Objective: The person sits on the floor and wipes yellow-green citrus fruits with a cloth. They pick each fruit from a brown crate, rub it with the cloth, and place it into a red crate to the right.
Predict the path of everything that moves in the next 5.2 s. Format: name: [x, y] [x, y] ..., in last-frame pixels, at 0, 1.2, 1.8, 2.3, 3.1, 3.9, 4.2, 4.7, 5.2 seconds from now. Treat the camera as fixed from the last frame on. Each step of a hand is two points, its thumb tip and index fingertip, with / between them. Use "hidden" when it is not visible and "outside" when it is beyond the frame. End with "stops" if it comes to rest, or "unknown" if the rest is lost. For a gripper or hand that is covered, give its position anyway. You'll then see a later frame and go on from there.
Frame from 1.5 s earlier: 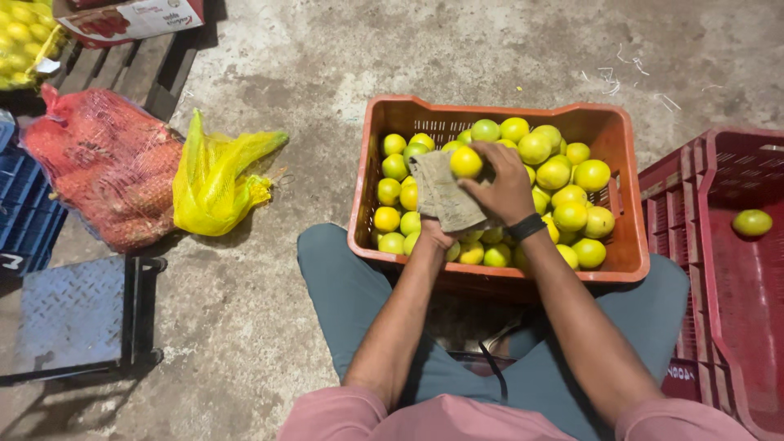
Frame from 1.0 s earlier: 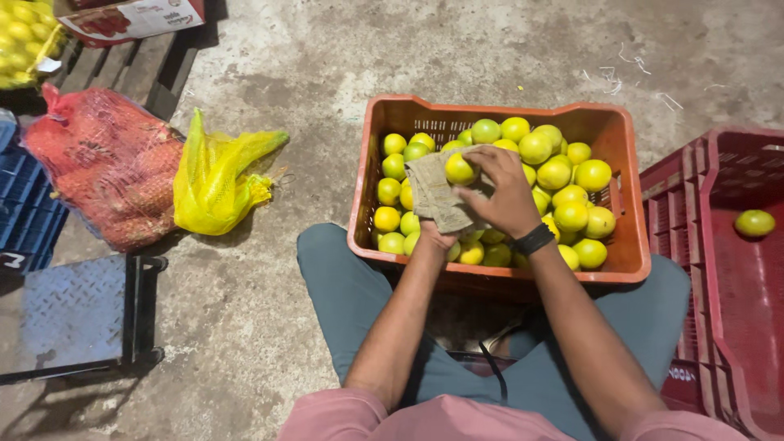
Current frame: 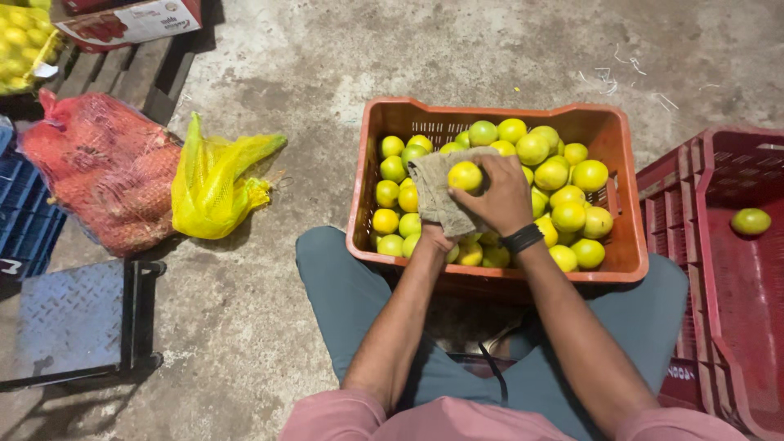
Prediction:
yellow citrus fruit: [464, 178] [460, 183] [461, 184] [466, 181] [451, 205] [457, 179] [459, 191] [463, 185] [462, 175]
left hand: [433, 185]/[458, 177] [425, 182]/[453, 169] [423, 183]/[454, 173] [420, 184]/[448, 169] [421, 186]/[451, 174] [416, 185]/[445, 171] [428, 178]/[457, 168] [423, 180]/[448, 167] [428, 185]/[451, 176]
right hand: [454, 192]/[468, 166] [454, 202]/[464, 171] [454, 203]/[464, 171] [458, 205]/[463, 165] [451, 215]/[453, 178] [462, 179]/[472, 161] [457, 206]/[465, 177] [455, 201]/[465, 167] [459, 189]/[472, 162]

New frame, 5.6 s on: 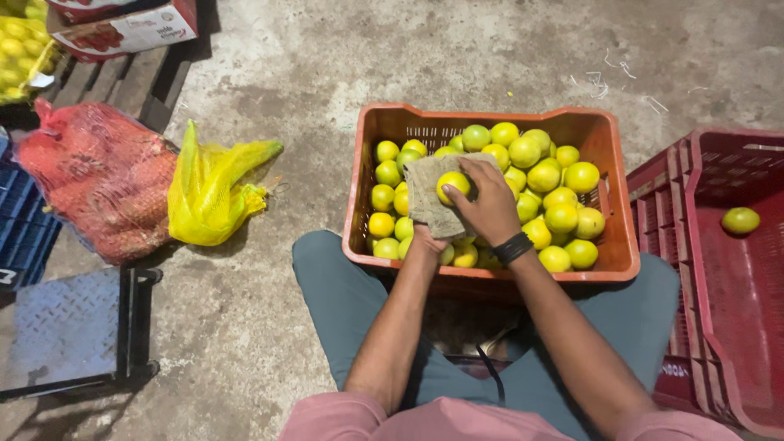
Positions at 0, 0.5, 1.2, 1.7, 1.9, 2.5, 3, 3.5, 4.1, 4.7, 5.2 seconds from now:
grey-beige cloth: [432, 197] [444, 182] [431, 194] [440, 182] [430, 194] [439, 179] [429, 192] [430, 197] [437, 198] stops
yellow citrus fruit: [452, 187] [445, 199] [449, 184] [442, 195] [447, 178] [439, 192] [452, 180] [454, 181] [458, 185] [468, 180] [464, 185]
right hand: [445, 193]/[457, 169] [448, 204]/[446, 182] [445, 190]/[458, 166] [442, 194]/[450, 175] [441, 196]/[464, 160] [434, 194]/[444, 175] [439, 191]/[455, 159] [447, 199]/[454, 164] [450, 193]/[460, 165] [460, 203]/[467, 167] [462, 201]/[465, 164]

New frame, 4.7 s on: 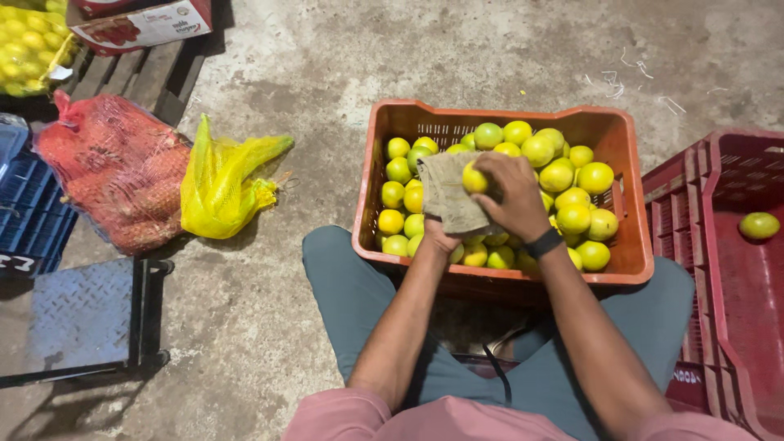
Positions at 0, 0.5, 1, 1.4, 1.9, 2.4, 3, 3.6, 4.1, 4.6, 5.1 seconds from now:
yellow citrus fruit: [477, 176] [475, 181] [478, 184] [481, 168] [483, 168] [473, 179] [469, 182] [452, 199] [457, 189] [459, 184] [463, 195]
right hand: [468, 199]/[476, 163] [470, 198]/[474, 160] [464, 199]/[477, 163] [471, 194]/[484, 158] [474, 190]/[477, 155] [467, 199]/[468, 164] [461, 202]/[462, 166] [458, 211]/[459, 178] [459, 203]/[454, 164] [454, 198]/[465, 165] [459, 202]/[459, 168]

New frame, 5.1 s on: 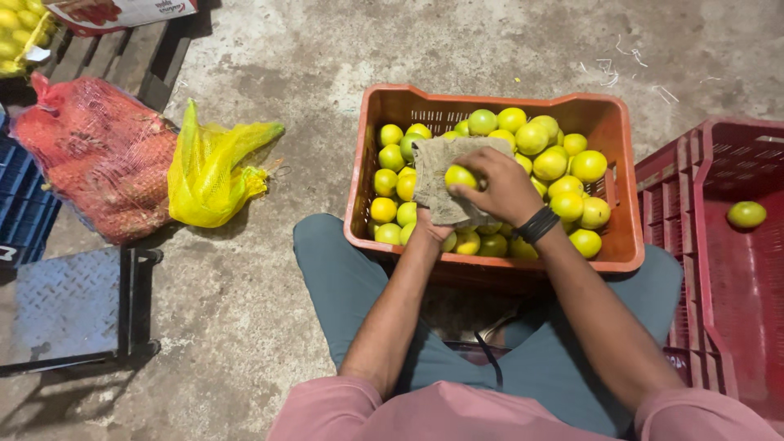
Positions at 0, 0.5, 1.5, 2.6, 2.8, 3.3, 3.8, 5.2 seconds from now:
yellow citrus fruit: [462, 179] [461, 178] [757, 170] [738, 226] stops
yellow-green citrus fruit: hidden hidden hidden [529, 155] [493, 166] [450, 189] [458, 168] [458, 179]
left hand: [427, 169]/[453, 156] [423, 171]/[446, 155] [416, 178]/[446, 161] [413, 177]/[440, 159] [420, 176]/[450, 161] [420, 174]/[448, 159] [422, 173]/[449, 158] [431, 176]/[458, 167]
right hand: [455, 191]/[455, 157] [450, 196]/[455, 155] [720, 175]/[741, 165] [515, 174]/[529, 140] [486, 184]/[501, 148] [455, 187]/[464, 179] [457, 180]/[462, 156] [455, 170]/[474, 167]

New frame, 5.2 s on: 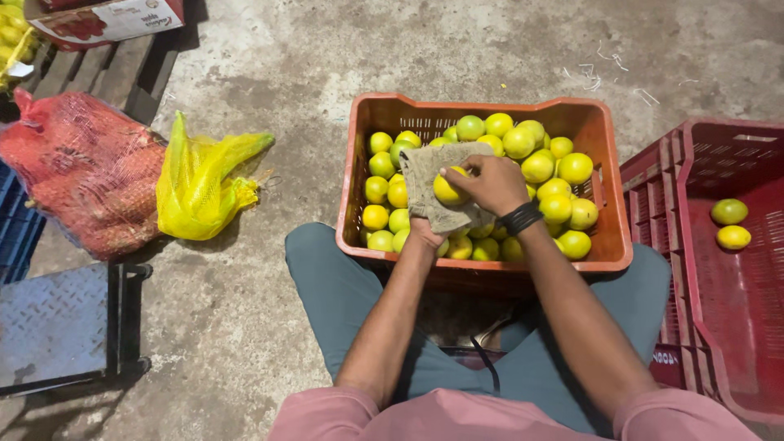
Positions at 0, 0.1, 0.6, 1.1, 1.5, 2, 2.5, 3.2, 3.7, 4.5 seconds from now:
left hand: [423, 183]/[450, 173] [423, 183]/[448, 172] [419, 182]/[445, 169] [414, 172]/[446, 157] [416, 173]/[444, 158] [415, 175]/[444, 161] [421, 177]/[453, 167] [416, 177]/[441, 160] stops
right hand: [447, 177]/[466, 174] [447, 170]/[469, 159] [457, 198]/[468, 165] [448, 199]/[462, 157] [444, 202]/[452, 154] [443, 208]/[447, 164] [457, 187]/[456, 176] [447, 200]/[444, 162] [444, 199]/[445, 162] [445, 195]/[450, 155]

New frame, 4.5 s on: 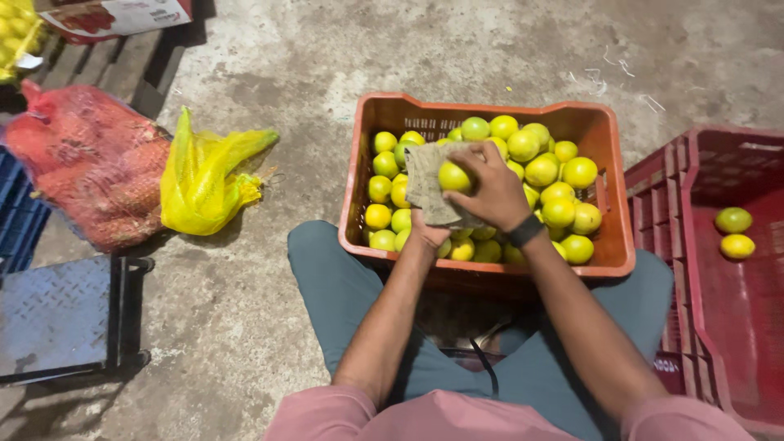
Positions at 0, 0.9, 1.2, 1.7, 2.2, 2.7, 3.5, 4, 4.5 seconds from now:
grey-beige cloth: [432, 187] [440, 189] [452, 176] [446, 178] [448, 181] [446, 179] [447, 185] [447, 173] [441, 178]
yellow-green citrus fruit: [456, 176] [462, 177] [454, 197] [453, 190] [459, 186] [453, 185] [465, 184] [449, 205] [452, 185]
right hand: [450, 193]/[456, 152] [452, 197]/[473, 158] [448, 211]/[463, 180] [449, 204]/[461, 163] [454, 203]/[459, 163] [454, 207]/[454, 167] [452, 202]/[460, 164] [449, 223]/[449, 175] [448, 205]/[453, 159]

